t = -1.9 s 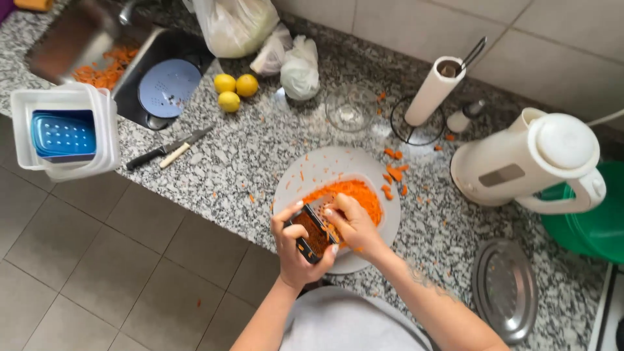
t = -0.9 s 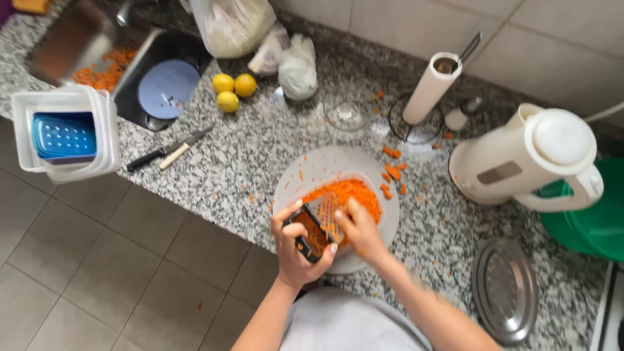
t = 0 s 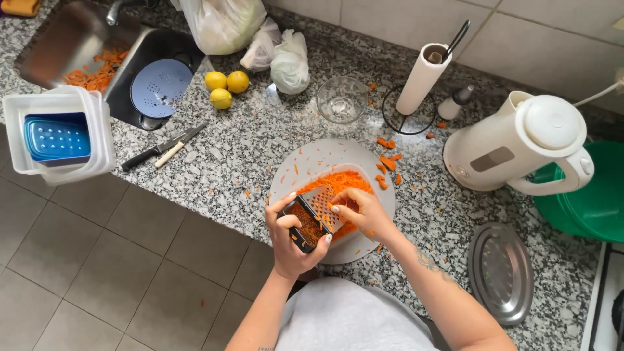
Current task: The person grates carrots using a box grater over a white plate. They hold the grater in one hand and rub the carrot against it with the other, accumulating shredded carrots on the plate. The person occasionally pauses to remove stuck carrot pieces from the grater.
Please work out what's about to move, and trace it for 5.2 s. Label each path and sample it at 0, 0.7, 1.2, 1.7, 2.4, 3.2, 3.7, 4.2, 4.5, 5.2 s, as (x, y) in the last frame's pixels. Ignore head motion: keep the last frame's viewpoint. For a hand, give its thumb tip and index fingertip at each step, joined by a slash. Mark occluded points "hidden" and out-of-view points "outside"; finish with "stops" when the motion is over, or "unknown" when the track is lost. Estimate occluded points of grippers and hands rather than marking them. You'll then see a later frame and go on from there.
metal box grater with black handle: (312, 217) (310, 219) (310, 219) (311, 216) (311, 219) (316, 220) (329, 223) (318, 219) (322, 222) (314, 218)
small carrot piece: (331, 207) (334, 205) (330, 202) (326, 207) (358, 192) (390, 177) hidden hidden hidden hidden
left hand: (331, 236)/(298, 230) (331, 237)/(296, 230) (331, 236)/(296, 230) (330, 236)/(297, 230) (330, 235)/(297, 229) (336, 239)/(296, 229) (348, 249)/(304, 238) (336, 245)/(293, 238) (341, 248)/(298, 241) (334, 247)/(291, 242)
right hand: (332, 210)/(334, 205) (335, 212)/(335, 206) (329, 204)/(330, 201) (329, 205)/(333, 208) (326, 199)/(333, 200) (385, 177)/(386, 167) (365, 195)/(348, 182) (370, 214)/(349, 202) (360, 196)/(342, 182) (368, 210)/(360, 202)

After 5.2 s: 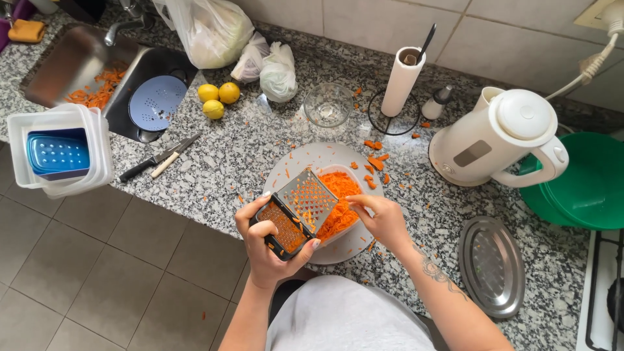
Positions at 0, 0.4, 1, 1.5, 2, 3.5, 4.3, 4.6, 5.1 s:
metal box grater with black handle: (295, 213) (300, 215) (299, 202) (292, 208) (301, 196) (283, 169) (280, 166) (283, 166) (285, 170)
left hand: (315, 240)/(273, 236) (326, 234)/(284, 228) (318, 213)/(277, 213) (317, 221)/(269, 220) (305, 224)/(283, 178) (271, 160)/(275, 176) (296, 182)/(260, 183) (311, 185)/(267, 182) (311, 191)/(266, 183)
right hand: (354, 207)/(346, 200) (326, 192)/(310, 179) (336, 207)/(318, 206) (311, 253)/(325, 196) (323, 223)/(321, 163) (325, 215)/(311, 206) (331, 201)/(328, 176) (326, 222)/(320, 198) (317, 229)/(310, 208)

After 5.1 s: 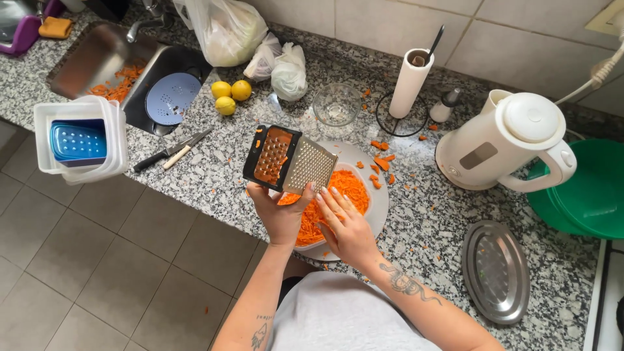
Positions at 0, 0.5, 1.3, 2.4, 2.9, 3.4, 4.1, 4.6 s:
metal box grater with black handle: (291, 162) (288, 165) (306, 183) (293, 170) (298, 161) (281, 155) (297, 166) (302, 158)
left hand: (315, 184)/(272, 174) (312, 188)/(270, 180) (311, 206)/(286, 161) (260, 164)/(292, 160) (272, 151)/(291, 157) (255, 144)/(275, 156) (273, 155)/(294, 158) (280, 146)/(298, 152)
right hand: (320, 221)/(313, 199) (335, 214)/(332, 195) (333, 214)/(330, 168) (300, 197)/(294, 190) (300, 174)/(294, 181) (339, 207)/(327, 196) (305, 203)/(308, 188) (316, 186)/(309, 183)

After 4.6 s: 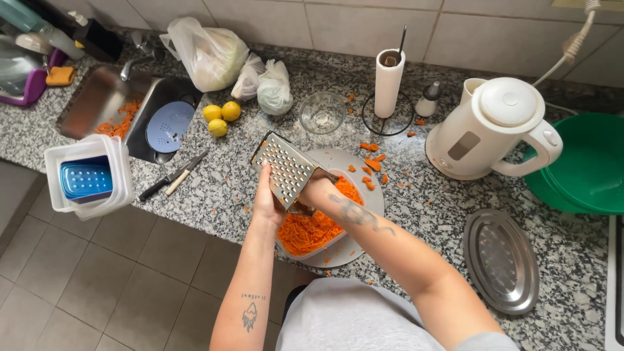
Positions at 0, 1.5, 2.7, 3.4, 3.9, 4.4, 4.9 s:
metal box grater with black handle: (291, 171) (287, 163) (283, 168) (273, 177) (280, 166) (272, 159) (267, 164)
left hand: (267, 163)/(287, 165) (260, 154)/(280, 155) (272, 160)/(251, 171) (240, 167)/(267, 166) (263, 155)/(268, 166) (256, 153)/(259, 166) (245, 157)/(255, 169)
right hand: (308, 196)/(300, 194) (295, 189)/(286, 183) (303, 209)/(305, 193) (332, 221)/(331, 211) (284, 181)/(271, 176) (303, 194)/(304, 199) (350, 231)/(324, 217)

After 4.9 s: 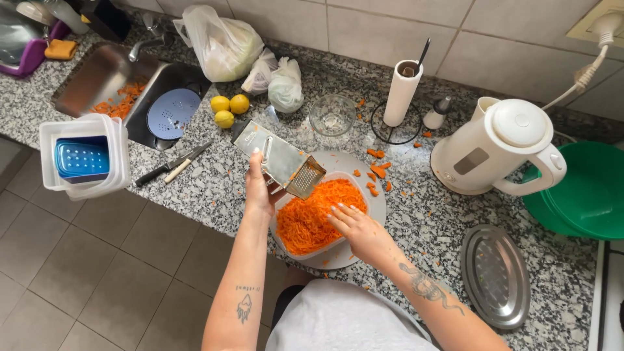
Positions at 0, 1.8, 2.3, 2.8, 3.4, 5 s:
metal box grater with black handle: (278, 158) (311, 203) (305, 204) (260, 207) (143, 134) hidden
left hand: (258, 149)/(263, 162) (321, 233)/(281, 185) (309, 231)/(281, 185) (263, 230)/(235, 188) (148, 151)/(120, 124) (150, 85)/(150, 80)
right hand: (353, 233)/(329, 216) (375, 202)/(352, 179) (397, 180)/(358, 175) (357, 180)/(349, 174) (153, 167)/(169, 129) (338, 262)/(343, 267)

